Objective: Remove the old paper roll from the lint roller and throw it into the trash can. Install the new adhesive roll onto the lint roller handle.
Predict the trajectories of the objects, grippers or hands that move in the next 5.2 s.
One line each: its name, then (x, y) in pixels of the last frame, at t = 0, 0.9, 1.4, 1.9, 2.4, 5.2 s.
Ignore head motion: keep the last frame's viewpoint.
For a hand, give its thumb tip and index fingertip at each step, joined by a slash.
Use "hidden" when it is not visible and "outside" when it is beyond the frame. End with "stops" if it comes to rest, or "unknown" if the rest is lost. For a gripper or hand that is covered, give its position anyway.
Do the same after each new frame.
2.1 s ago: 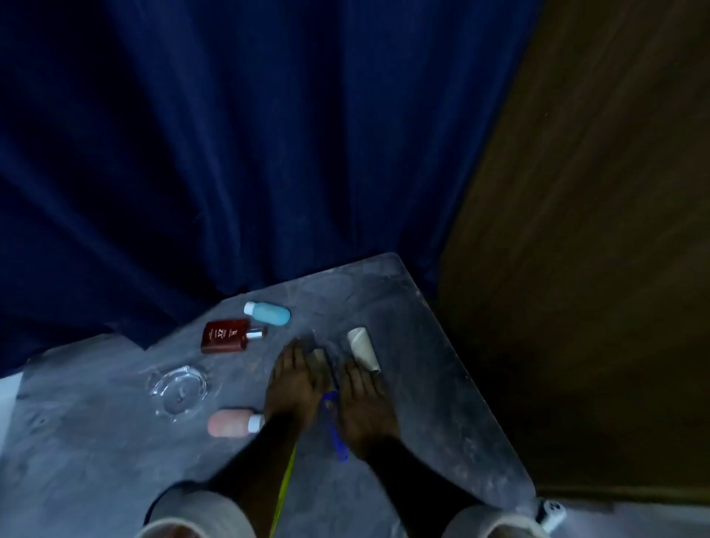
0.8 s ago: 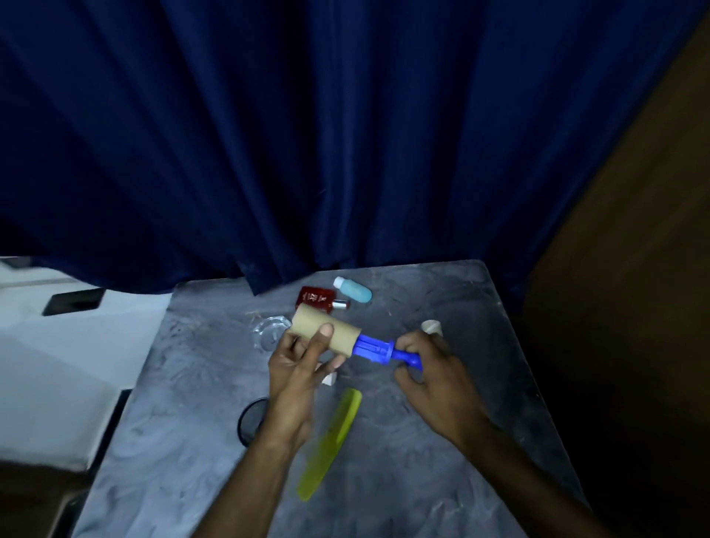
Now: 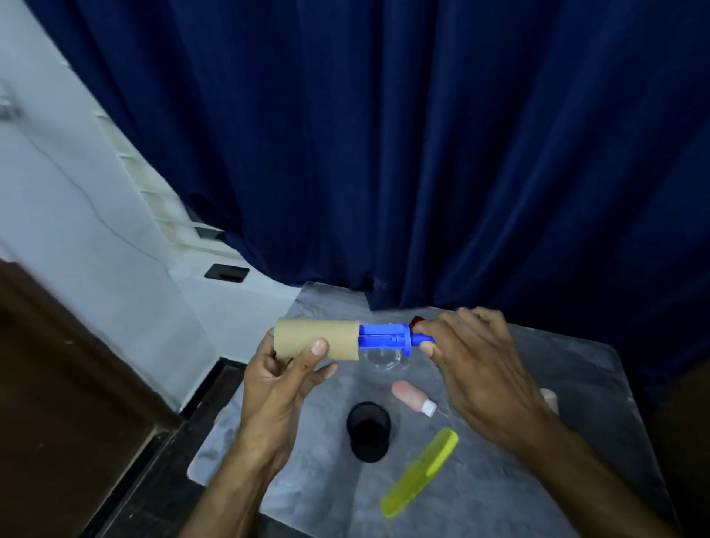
blue lint roller handle: (402, 338) (185, 345) (69, 405) (25, 475) (42, 527) (366, 387)
brown cardboard roll: (317, 338) (54, 380) outside outside outside hidden
left hand: (322, 344)/(310, 331) (44, 382)/(78, 368) outside outside outside (352, 336)/(351, 327)
right hand: (428, 365)/(421, 343) (212, 341)/(206, 337) (104, 394)/(96, 392) (59, 454)/(51, 465) (77, 510)/(67, 506) (399, 389)/(389, 380)

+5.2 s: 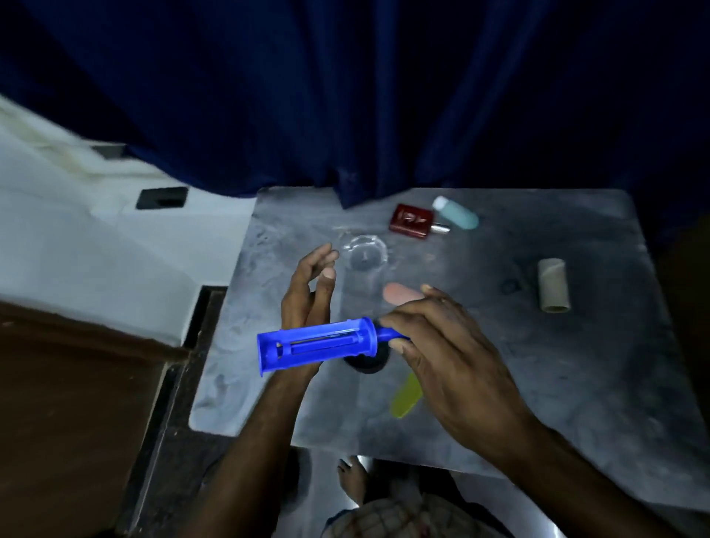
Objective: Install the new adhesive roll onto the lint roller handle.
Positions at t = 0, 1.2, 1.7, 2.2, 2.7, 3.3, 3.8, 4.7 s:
blue lint roller handle: (355, 338) (626, 298) (641, 214) (538, 195) (490, 212) (476, 216) (504, 234) (551, 302)
cream roll with white stripe: (554, 285) (633, 263) (602, 152) (364, 110) (307, 154) hidden (260, 288) (551, 258)
left hand: (326, 264)/(324, 248) (573, 273)/(566, 269) (445, 195)/(448, 189) (328, 178)/(342, 167) (375, 207)/(360, 191) (284, 194)/(315, 195) (316, 261)/(308, 182) (460, 284)/(461, 245)
right hand: (400, 333)/(384, 321) (675, 314)/(661, 290) (702, 235)/(693, 212) (594, 216)/(584, 188) (546, 222)/(529, 196) (539, 222)/(513, 188) (525, 243)/(494, 213) (552, 312)/(550, 309)

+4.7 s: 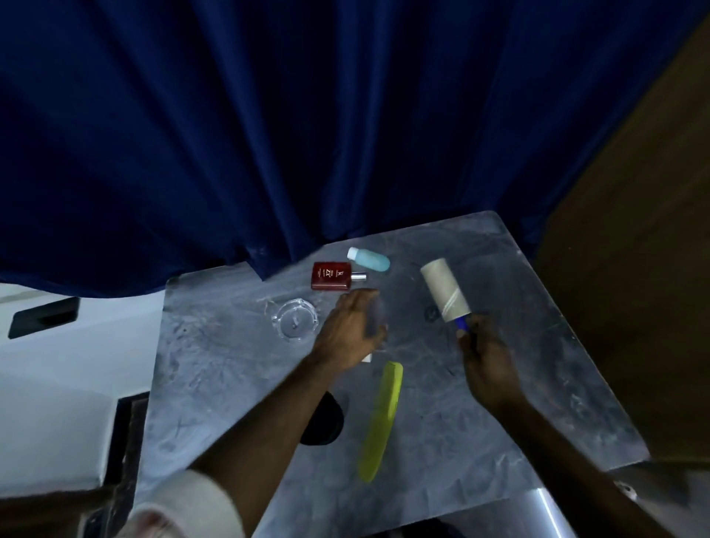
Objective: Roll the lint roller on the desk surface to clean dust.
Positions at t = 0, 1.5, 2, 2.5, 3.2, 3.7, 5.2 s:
blue lint roller handle: (460, 323) (455, 308) (514, 303) (531, 302) (435, 320) (418, 326) (519, 313)
cream roll with white stripe: (445, 289) (448, 285) (509, 280) (526, 279) (423, 298) (405, 305) (515, 289)
left hand: (384, 327)/(375, 291) (405, 333)/(377, 288) (410, 328)/(378, 287) (415, 330)/(380, 287) (406, 333)/(376, 286) stops
right hand: (464, 331)/(462, 329) (457, 310)/(463, 315) (512, 308)/(522, 316) (533, 313)/(539, 314) (439, 348)/(449, 343) (421, 335)/(433, 337) (515, 320)/(525, 324)

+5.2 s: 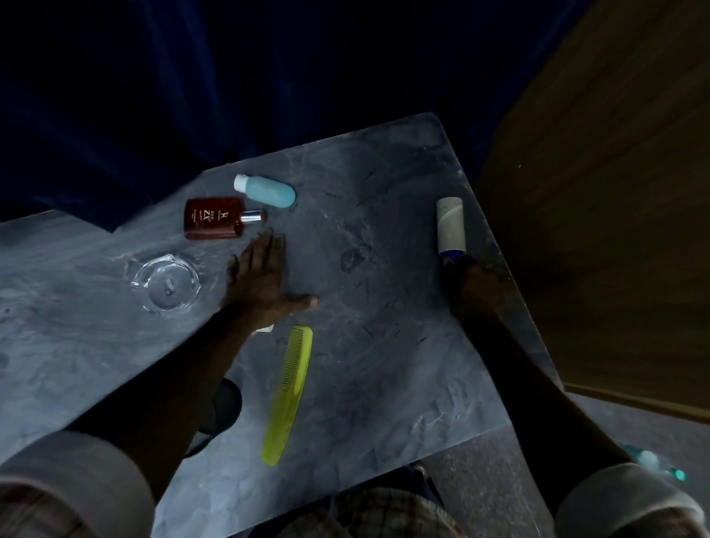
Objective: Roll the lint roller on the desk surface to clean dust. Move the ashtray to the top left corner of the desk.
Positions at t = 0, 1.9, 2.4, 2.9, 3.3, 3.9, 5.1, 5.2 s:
blue lint roller handle: (453, 255) (423, 253) (432, 252) (440, 252) (366, 267) (347, 274) (337, 281) (336, 282)
cream roll with white stripe: (450, 225) (418, 222) (428, 222) (437, 222) (353, 238) (336, 244) (322, 248) (322, 248)
left hand: (317, 299)/(277, 232) (318, 298)/(276, 232) (319, 299)/(277, 232) (319, 299)/(278, 232) (318, 299)/(274, 229) (316, 298)/(275, 230) (166, 278)/(155, 260) (140, 285)/(128, 276)
right hand: (447, 266)/(459, 267) (420, 255)/(428, 263) unknown

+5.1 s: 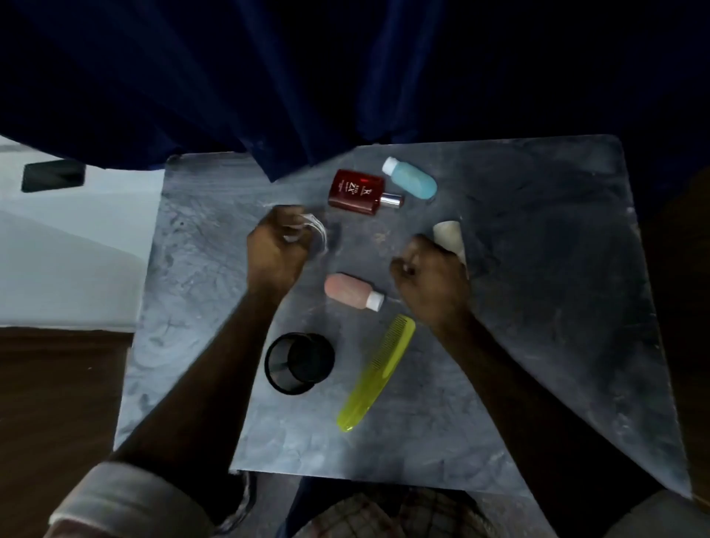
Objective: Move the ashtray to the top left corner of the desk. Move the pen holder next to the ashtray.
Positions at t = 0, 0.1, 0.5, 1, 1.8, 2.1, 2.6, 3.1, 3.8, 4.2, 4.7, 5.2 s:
clear glass ashtray: (307, 235) (302, 238) (299, 238) (203, 276) (207, 223) (205, 219) stops
black mesh pen holder: (298, 363) (298, 363) (298, 363) (298, 363) (298, 363) (298, 363) (298, 363) (298, 363) (305, 359) (292, 356) (213, 278) (182, 258)
left hand: (311, 234)/(307, 217) (287, 234)/(279, 224) (283, 243)/(274, 245) (177, 279)/(171, 281) (189, 225)/(184, 229) (187, 219)/(182, 220) (191, 222)/(185, 224) (187, 282)/(193, 270) (291, 393)/(279, 338) (275, 386)/(265, 335) (211, 309)/(184, 275) (188, 284)/(163, 260)
right hand: (397, 259)/(409, 263) (363, 250)/(374, 251) (313, 237)/(332, 235) (215, 271)/(237, 269) (224, 217)/(234, 215) (223, 215)/(233, 209) (221, 211)/(237, 202) (254, 241)/(260, 242) (315, 381)/(314, 348) (299, 382)/(303, 340) (217, 308)/(224, 265) (188, 283)/(192, 242)

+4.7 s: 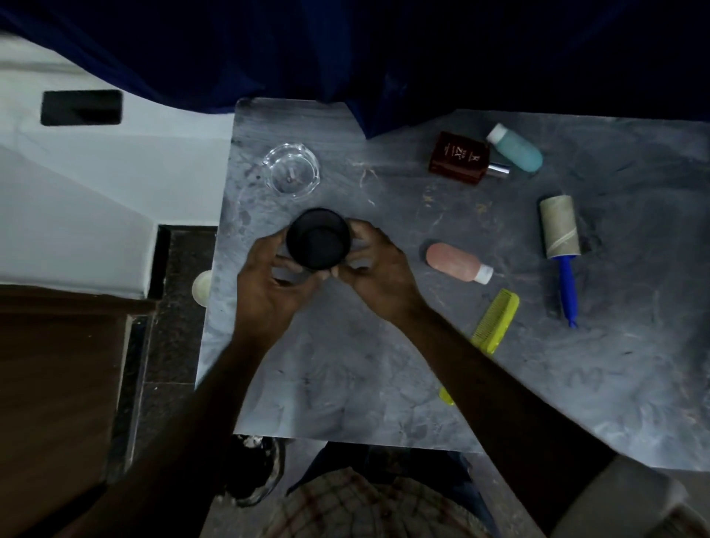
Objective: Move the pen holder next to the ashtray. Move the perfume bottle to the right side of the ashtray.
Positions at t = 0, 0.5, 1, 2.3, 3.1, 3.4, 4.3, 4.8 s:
black mesh pen holder: (319, 238) (277, 214) (280, 220) stops
dark red perfume bottle: (461, 158) (461, 158) (461, 158) (461, 158) (474, 162) (471, 151) (350, 151) (350, 150)
left hand: (326, 272)/(291, 233) (291, 243)/(255, 215) (296, 245)/(258, 218) (439, 174)/(437, 136) (477, 173)/(482, 129) (491, 173)/(461, 125) (364, 176)/(325, 148) (366, 160)/(339, 128)
right hand: (334, 270)/(342, 224) (294, 242)/(296, 197) (301, 245)/(299, 200) (505, 184)/(502, 172) (516, 169)/(516, 164) (501, 156)/(511, 150) (352, 163)/(350, 136) (354, 165)/(351, 135)

